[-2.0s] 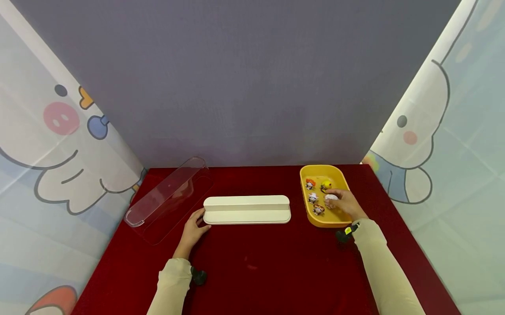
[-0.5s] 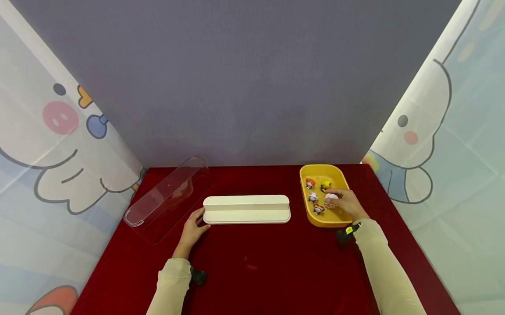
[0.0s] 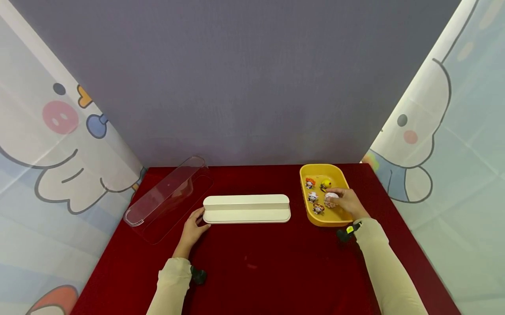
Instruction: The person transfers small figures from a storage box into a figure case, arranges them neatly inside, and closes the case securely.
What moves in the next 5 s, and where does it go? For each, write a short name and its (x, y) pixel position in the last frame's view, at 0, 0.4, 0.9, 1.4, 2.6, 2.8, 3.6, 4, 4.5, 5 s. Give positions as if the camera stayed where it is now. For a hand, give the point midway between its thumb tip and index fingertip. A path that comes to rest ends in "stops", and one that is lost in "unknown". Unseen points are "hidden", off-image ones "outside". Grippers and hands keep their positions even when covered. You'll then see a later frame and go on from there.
small pink and white figurine: (331, 200) (331, 199) (331, 196) (329, 192) (320, 189) (317, 189) (305, 192) (299, 194) (293, 196) (287, 199)
right hand: (329, 198) (329, 196) (329, 193) (327, 190) (317, 187) (315, 187) (301, 190) (295, 192) (290, 196) (282, 199)

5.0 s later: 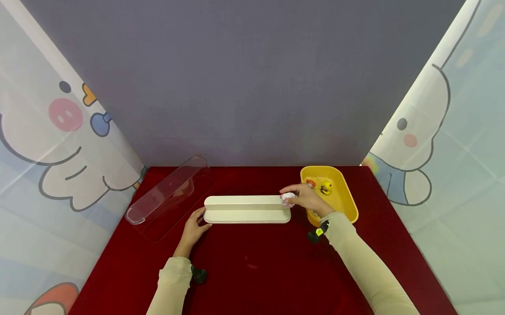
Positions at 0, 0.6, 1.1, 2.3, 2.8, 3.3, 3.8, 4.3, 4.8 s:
small pink and white figurine: (288, 199) (280, 202) (272, 204) (254, 208) (246, 210) (240, 208) (234, 208) (228, 207) (222, 208)
right hand: (283, 200) (274, 202) (266, 205) (246, 210) (238, 213) (232, 211) (224, 211) (219, 209) (213, 211)

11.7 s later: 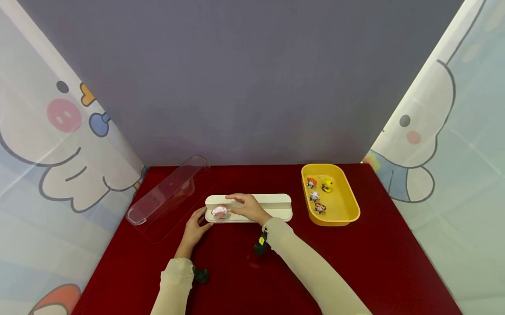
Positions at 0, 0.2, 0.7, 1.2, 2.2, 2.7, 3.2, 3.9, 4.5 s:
right hand: (224, 207) (230, 206) (244, 205) (261, 202) (292, 193) (305, 184) (319, 178) (329, 171) (331, 171)

